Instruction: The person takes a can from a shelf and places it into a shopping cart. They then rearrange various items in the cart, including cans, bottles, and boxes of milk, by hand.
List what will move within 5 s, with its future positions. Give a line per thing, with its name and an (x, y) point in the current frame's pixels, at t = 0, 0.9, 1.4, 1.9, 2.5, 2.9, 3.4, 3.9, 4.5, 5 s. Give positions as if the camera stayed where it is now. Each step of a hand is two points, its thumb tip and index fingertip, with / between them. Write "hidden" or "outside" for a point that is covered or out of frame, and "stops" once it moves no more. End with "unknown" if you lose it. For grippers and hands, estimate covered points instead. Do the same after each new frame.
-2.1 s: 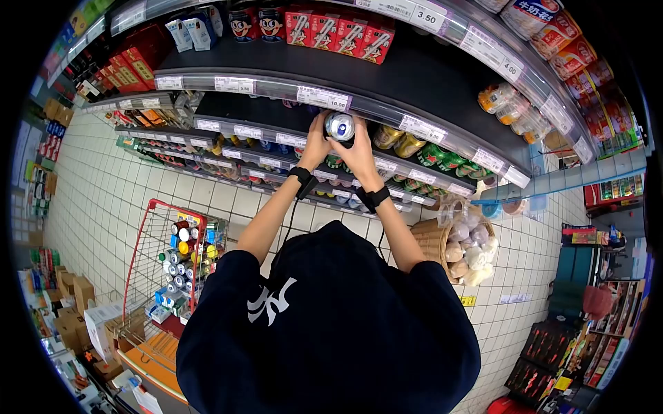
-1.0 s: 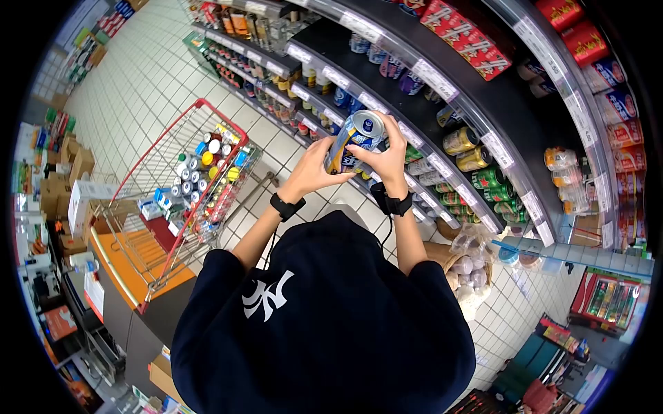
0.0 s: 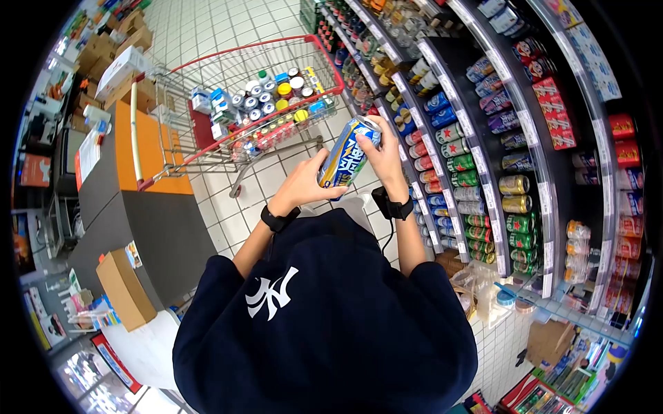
tall blue beer can: (348, 153) (282, 166) (287, 109) (307, 82) (290, 88) (283, 83) (283, 75) (299, 63) (302, 71) (305, 77)
left hand: (345, 188)/(331, 158) (285, 194)/(272, 175) (289, 134)/(275, 120) (304, 97)/(293, 86) (293, 103)/(277, 95) (283, 97)/(272, 88) (266, 91)/(264, 84) (263, 88)/(262, 88) (292, 109)/(298, 100) (299, 112)/(304, 105)
right hand: (356, 134)/(364, 119) (276, 145)/(287, 135) (285, 88)/(289, 80) (313, 67)/(314, 62) (290, 75)/(293, 69) (284, 72)/(287, 65) (288, 66)/(293, 56) (299, 63)/(314, 53) (303, 71)/(315, 64) (306, 79)/(317, 71)

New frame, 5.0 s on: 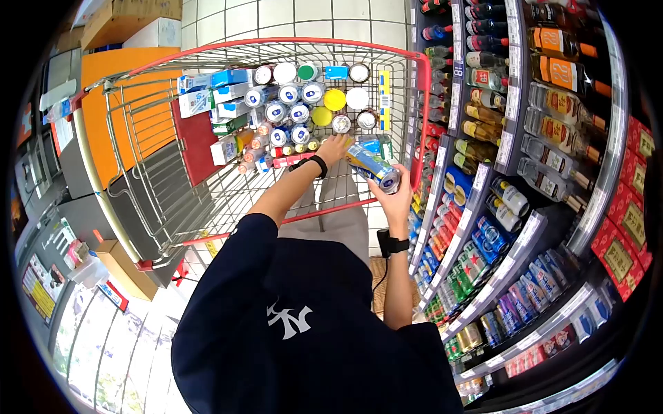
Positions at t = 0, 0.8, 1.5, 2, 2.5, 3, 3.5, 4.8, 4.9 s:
jar with yellow lid: (343, 147) (345, 149) (323, 124) (333, 115) (337, 76) (341, 83) (360, 101) stops
left hand: (343, 147)/(354, 137) (343, 158)/(352, 136) (327, 131)/(330, 110) (342, 123)/(338, 97) (347, 84)/(344, 58) (349, 90)/(348, 66) (362, 112)/(367, 85) (343, 80)/(344, 65) (344, 82)/(344, 67)

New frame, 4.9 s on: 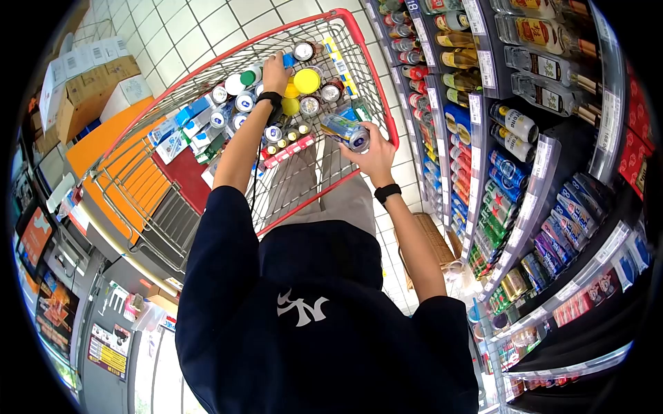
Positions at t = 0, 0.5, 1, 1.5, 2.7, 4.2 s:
blue drink carton: (286, 61) (257, 84) (181, 132) (161, 135) stops
left hand: (290, 67)/(283, 54) (259, 95)/(244, 81) (180, 135)/(176, 141) (166, 125)/(159, 135) (352, 114)/(359, 102) (342, 118)/(364, 108)

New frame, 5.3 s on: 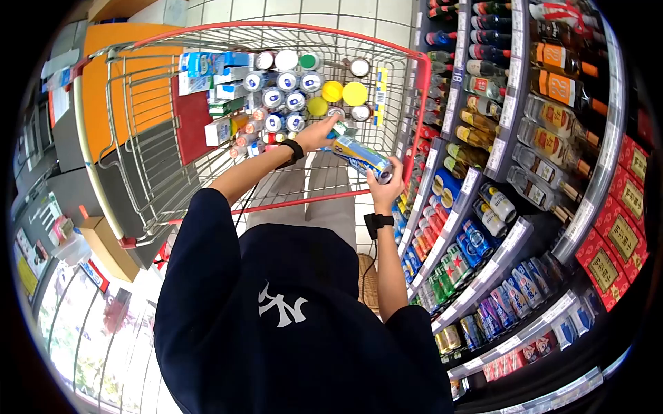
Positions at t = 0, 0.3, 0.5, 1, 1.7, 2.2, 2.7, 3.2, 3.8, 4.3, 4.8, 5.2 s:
tall blue beer can: (363, 158) (367, 157) (363, 156) (360, 156) (359, 155) (358, 156) (356, 155) (358, 155) (357, 156) (364, 147) (367, 148) (364, 137)
green and white milk carton: (342, 130) (322, 133) (297, 124) (214, 102) (201, 84) stops
blue milk carton: (329, 145) (310, 148) (287, 144) (217, 124) (202, 105) (197, 106) stops
white milk carton with green print: (218, 132) (218, 132) (218, 132) (218, 132) (218, 132) (218, 132) (218, 132) (218, 132) (218, 132) (219, 129) (208, 129) (199, 107)
left hand: (335, 138)/(341, 117) (310, 142)/(315, 120) (283, 138)/(283, 114) (208, 116)/(194, 101) (194, 97)/(185, 79) (192, 101)/(180, 78) (187, 108)/(175, 91) (188, 104)/(174, 93) (188, 111)/(176, 100) (219, 134)/(206, 126) (204, 134)/(192, 122) (190, 119)/(184, 99)
right hand: (367, 166)/(389, 155) (362, 161)/(387, 150) (361, 160)/(385, 150) (362, 160)/(383, 152) (360, 159)/(383, 151) (361, 159)/(383, 151) (360, 158)/(383, 150) (360, 158)/(383, 150) (358, 159)/(383, 151) (364, 151)/(385, 145) (365, 157)/(391, 143) (358, 148)/(382, 131)

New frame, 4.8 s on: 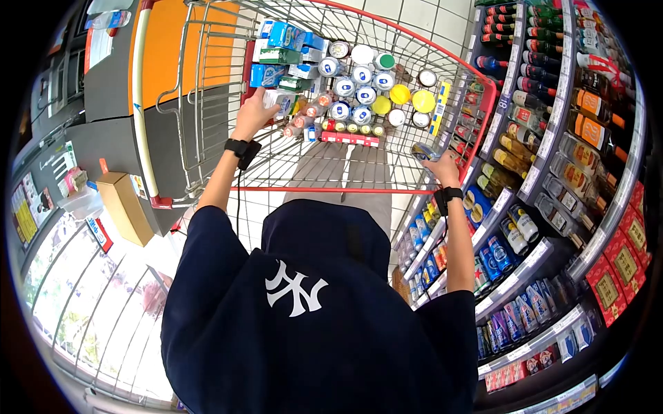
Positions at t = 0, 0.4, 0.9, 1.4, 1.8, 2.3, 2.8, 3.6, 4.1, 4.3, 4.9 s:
tall blue beer can: (426, 153) (423, 142) (420, 137) (419, 136) (417, 134) (416, 134) (406, 131) (371, 122) stops
white milk carton with green print: (278, 101) (279, 76) (287, 74) (287, 79) (295, 89) (298, 90) (299, 92) (291, 90) (289, 88) (289, 89) (297, 87)
white milk carton with green print: (294, 85) (294, 85) (294, 85) hidden hidden hidden hidden (292, 112) (292, 110) (300, 110) (312, 106)
left hand: (279, 104)/(266, 90) (274, 85)/(272, 63) (269, 77)/(279, 61) (277, 92)/(276, 81) (295, 108)/(278, 94) (296, 95)/(295, 100) (295, 95)/(293, 101) (284, 82)/(280, 95) (278, 77)/(281, 90) (281, 80)/(282, 90) (288, 78)/(293, 84)
right hand: (423, 160)/(446, 153) (418, 151)/(439, 140) (416, 146)/(439, 135) (413, 143)/(437, 133) (411, 142)/(436, 132) (412, 142)/(437, 133) (400, 129)/(417, 132) (291, 104)/(294, 116) (291, 101)/(294, 110) (299, 98)/(299, 105) (304, 104)/(320, 109)

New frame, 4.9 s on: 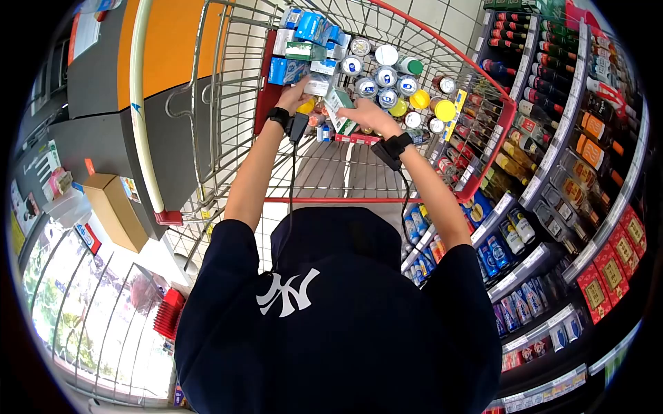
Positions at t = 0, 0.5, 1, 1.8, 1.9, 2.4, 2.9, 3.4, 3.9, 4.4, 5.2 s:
tall blue beer can: (417, 136) (417, 136) (417, 136) (404, 135) (404, 135) (419, 140) (424, 143) (434, 147) (413, 146) (403, 145) (404, 148)
white milk carton with green print: (339, 110) (316, 85) (302, 77) (296, 75) stops
left hand: (308, 75)/(311, 80) (299, 89)/(303, 88) (305, 99)/(304, 94) (312, 103)/(291, 90) (315, 100)/(300, 96) (320, 99)/(287, 90) (322, 96)/(296, 92) (322, 95)/(295, 95) (319, 102)/(294, 97) (320, 102)/(297, 94) (314, 102)/(293, 96)
right hand: (336, 109)/(349, 114) (310, 81)/(328, 93) (329, 76)/(326, 71) (403, 135)/(397, 125) (404, 136)/(398, 126) (417, 150)/(417, 129) (417, 155)/(431, 138) (428, 160)/(445, 143) (406, 156)/(425, 142) (394, 152)/(413, 138) (451, 118)/(457, 122)

